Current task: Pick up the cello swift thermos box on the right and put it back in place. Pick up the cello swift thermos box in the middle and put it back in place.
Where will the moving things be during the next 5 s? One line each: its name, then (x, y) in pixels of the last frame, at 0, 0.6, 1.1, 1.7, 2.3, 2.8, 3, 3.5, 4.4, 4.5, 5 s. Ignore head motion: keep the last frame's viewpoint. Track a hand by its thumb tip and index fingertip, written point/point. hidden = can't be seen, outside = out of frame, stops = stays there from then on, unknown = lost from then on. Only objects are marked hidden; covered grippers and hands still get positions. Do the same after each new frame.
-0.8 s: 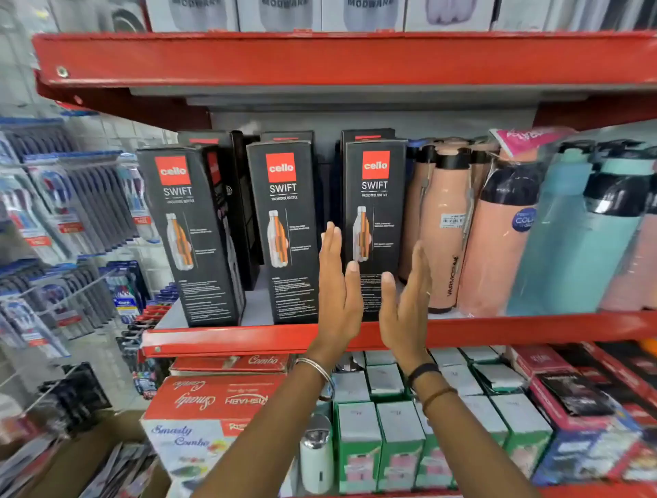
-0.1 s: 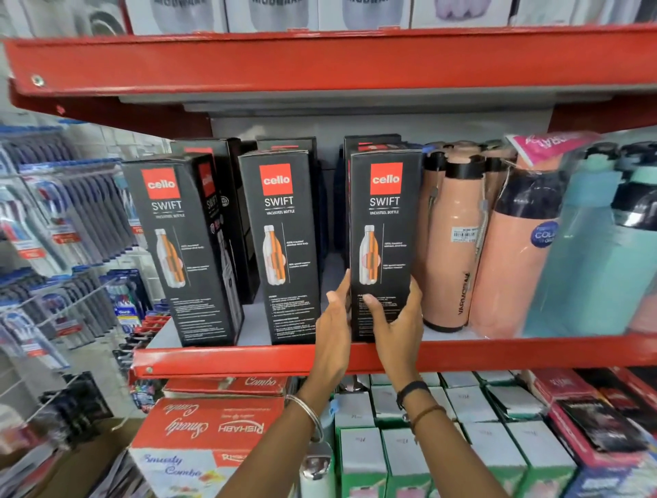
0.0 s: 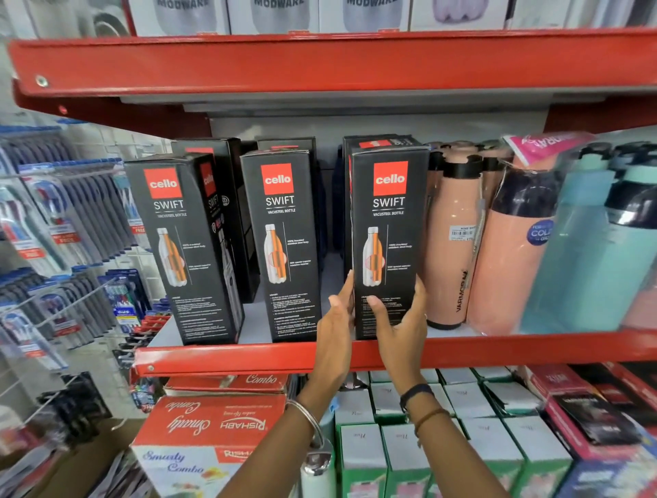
black Cello Swift thermos box: (388, 239) (432, 238) (389, 229) (383, 240) stops
black Cello Swift thermos box: (283, 245) (283, 245) (283, 245) (283, 245) (283, 245) (292, 243) (310, 225) (287, 214) (290, 245) stops
left hand: (343, 290)/(357, 266) (345, 267)/(367, 271) (361, 273)/(352, 236) (364, 271)/(351, 238) (278, 291)/(278, 262) (233, 274)/(260, 260) (241, 286)/(257, 258) (248, 262)/(251, 220) (272, 279)/(262, 246) (272, 280)/(260, 247) (163, 294)/(169, 268)
right hand: (372, 294)/(410, 271) (387, 314)/(439, 260) (390, 293)/(404, 243) (387, 281)/(401, 246) (319, 284)/(341, 258) (255, 294)/(323, 262) (259, 297)/(338, 263) (288, 286)/(331, 225) (296, 281)/(317, 249) (297, 281)/(319, 251) (206, 290)/(226, 254)

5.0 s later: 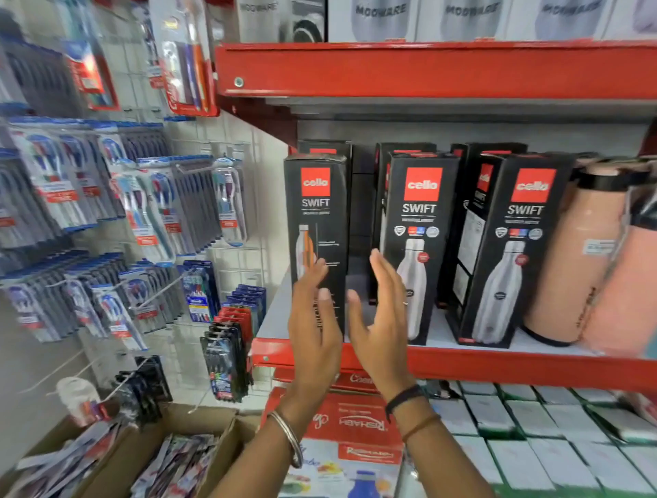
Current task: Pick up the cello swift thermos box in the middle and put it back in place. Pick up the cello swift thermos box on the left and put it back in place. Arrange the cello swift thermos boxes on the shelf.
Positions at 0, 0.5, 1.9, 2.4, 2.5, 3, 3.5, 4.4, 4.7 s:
black Cello Swift thermos box: (416, 249) (416, 249) (416, 249) (416, 249) (416, 249) (416, 249) (417, 251) (428, 254) (428, 254)
left hand: (322, 288)/(324, 263) (260, 256)/(287, 247) (307, 269)/(298, 241) (292, 288)/(287, 258) (293, 291)/(290, 260) (332, 285)/(330, 255) (363, 268)/(382, 253) (506, 299)/(500, 274) (496, 274)/(498, 256)
right hand: (355, 287)/(375, 253) (291, 285)/(357, 254) (328, 277)/(345, 249) (342, 297)/(349, 286) (344, 302)/(350, 290) (420, 293)/(423, 274) (458, 285)/(439, 277) (599, 297)/(559, 276) (576, 293)/(530, 285)

